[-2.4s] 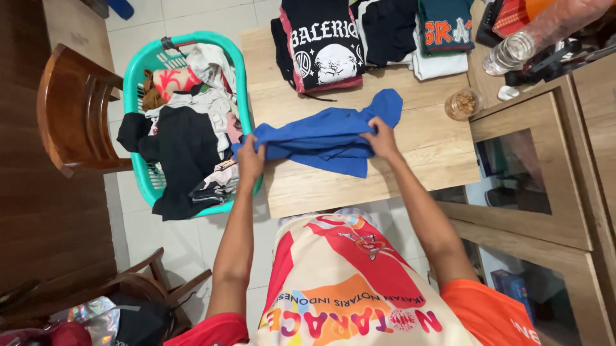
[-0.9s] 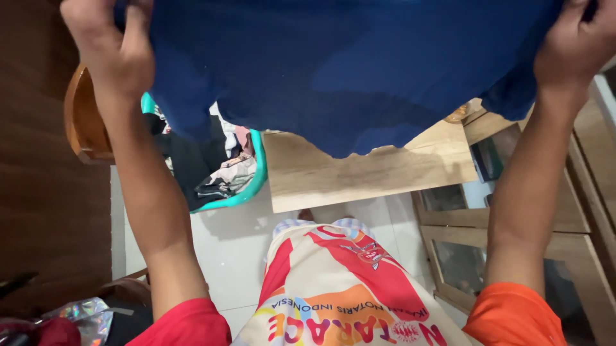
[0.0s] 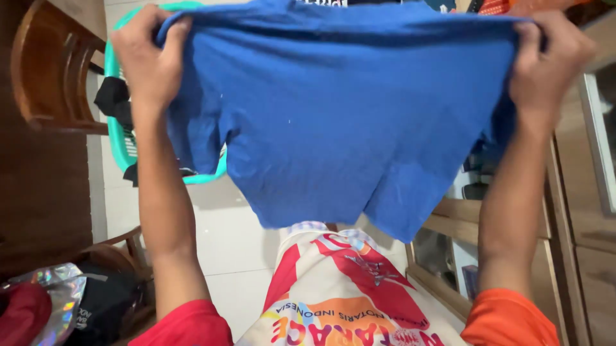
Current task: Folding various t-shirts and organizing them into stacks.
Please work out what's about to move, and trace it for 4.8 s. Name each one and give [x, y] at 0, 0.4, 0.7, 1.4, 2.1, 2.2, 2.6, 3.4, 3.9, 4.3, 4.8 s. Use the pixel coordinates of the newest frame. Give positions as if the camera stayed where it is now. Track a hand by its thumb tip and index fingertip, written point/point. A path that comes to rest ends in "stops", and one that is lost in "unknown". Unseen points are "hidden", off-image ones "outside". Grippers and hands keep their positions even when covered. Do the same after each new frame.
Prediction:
blue t-shirt: [337, 115] [331, 101] [334, 91] [325, 108] [336, 127] [333, 125] [322, 107] [320, 92] [322, 90] [305, 105] [299, 109]
left hand: [179, 26]/[172, 31] [240, 17]/[230, 3] [323, 132]/[320, 106] [331, 171]/[322, 148] [338, 198]/[332, 175] [339, 193]/[335, 171] [367, 138]/[371, 117] [402, 59]/[407, 50] [403, 39]/[412, 30] outside [275, 61]/[271, 49]
right hand: [531, 32]/[526, 28] [410, 22]/[421, 4] [355, 105]/[367, 81] [341, 161]/[349, 137] [358, 192]/[370, 171] [361, 191]/[376, 171] [375, 174]/[393, 158] [384, 164]/[395, 166] [377, 181]/[385, 178] [351, 189]/[355, 180] [302, 198]/[312, 184]

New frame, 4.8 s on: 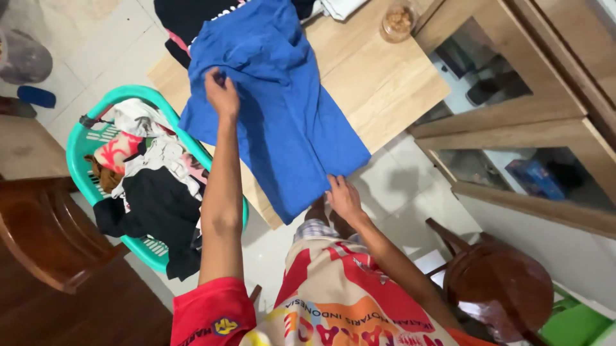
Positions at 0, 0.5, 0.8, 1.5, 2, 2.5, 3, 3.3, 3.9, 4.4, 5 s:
blue t-shirt: [277, 111] [286, 102] [274, 111] [260, 107] [256, 104] [252, 112] [279, 97] [282, 96] [287, 96] [288, 90] [285, 83]
left hand: [228, 77]/[217, 69] [270, 133]/[257, 117] [268, 157]/[250, 145] [282, 206]/[264, 207] [283, 213]/[274, 218] [301, 214]/[290, 213] [362, 192]/[353, 182] [332, 173]/[328, 169] [267, 69]/[262, 44] [244, 69]/[239, 56] [258, 31]/[252, 25]
right hand: [326, 192]/[328, 175] [315, 152]/[317, 128] [295, 147]/[291, 120] [217, 158]/[203, 140] [198, 127]/[193, 122] [189, 74]/[187, 70] [299, 30]/[299, 25] [289, 29]/[293, 26] [291, 31]/[299, 26] [276, 70]/[273, 57] [275, 28]/[264, 17]

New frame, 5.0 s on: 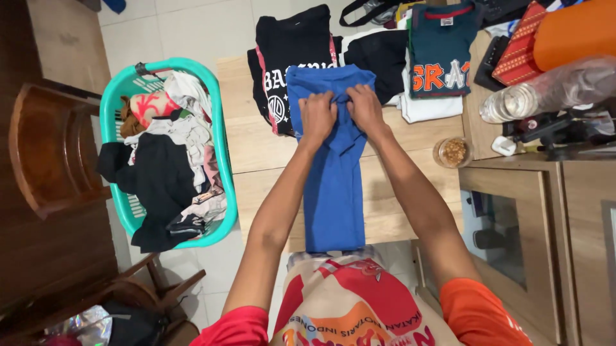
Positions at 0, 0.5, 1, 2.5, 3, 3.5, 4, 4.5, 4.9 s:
blue t-shirt: [333, 154] [333, 155] [326, 158] [336, 220] [337, 251] [334, 225] [338, 185] [336, 180] [334, 179]
left hand: [335, 103]/[333, 96] [340, 109]/[338, 102] [329, 127]/[326, 112] [330, 301]/[329, 289] [326, 309]/[318, 297] [308, 272]/[314, 250] [317, 179]/[306, 159] [334, 183]/[333, 162] [333, 184]/[331, 161]
right hand: [350, 104]/[346, 91] [341, 108]/[341, 91] [360, 168]/[371, 157] [355, 301]/[353, 287] [370, 305]/[366, 295] [380, 272]/[365, 249] [368, 171]/[376, 156] [335, 179]/[338, 157] [331, 179]/[337, 156]

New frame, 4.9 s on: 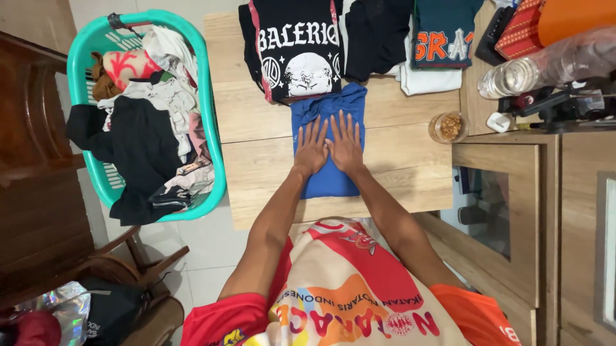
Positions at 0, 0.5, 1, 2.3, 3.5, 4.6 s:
blue t-shirt: [329, 140] [329, 142] [332, 153] [332, 152] [338, 155] [338, 159]
left hand: [327, 146]/[326, 121] [292, 184]/[308, 163] [300, 193]/[310, 186] [310, 165]/[304, 171] [324, 171]/[316, 156] [321, 190]/[306, 181]
right hand: [325, 140]/[332, 115] [365, 177]/[351, 159] [360, 192]/[352, 178] [356, 162]/[360, 171] [336, 133]/[346, 102] [341, 216]/[345, 223]

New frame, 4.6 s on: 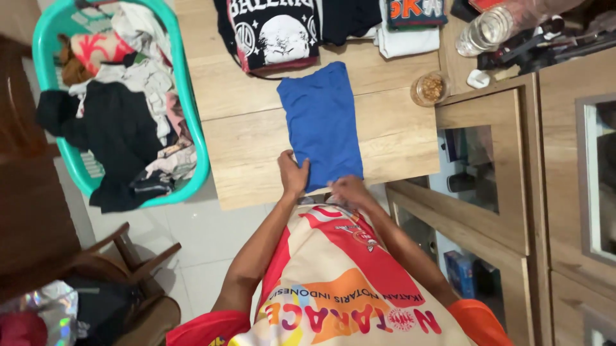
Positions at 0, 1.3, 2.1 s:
blue t-shirt: [322, 127] [313, 119] outside
left hand: [307, 158]/[291, 149] [296, 112]/[291, 102] outside
right hand: [328, 184]/[333, 192] [326, 106]/[326, 97] outside

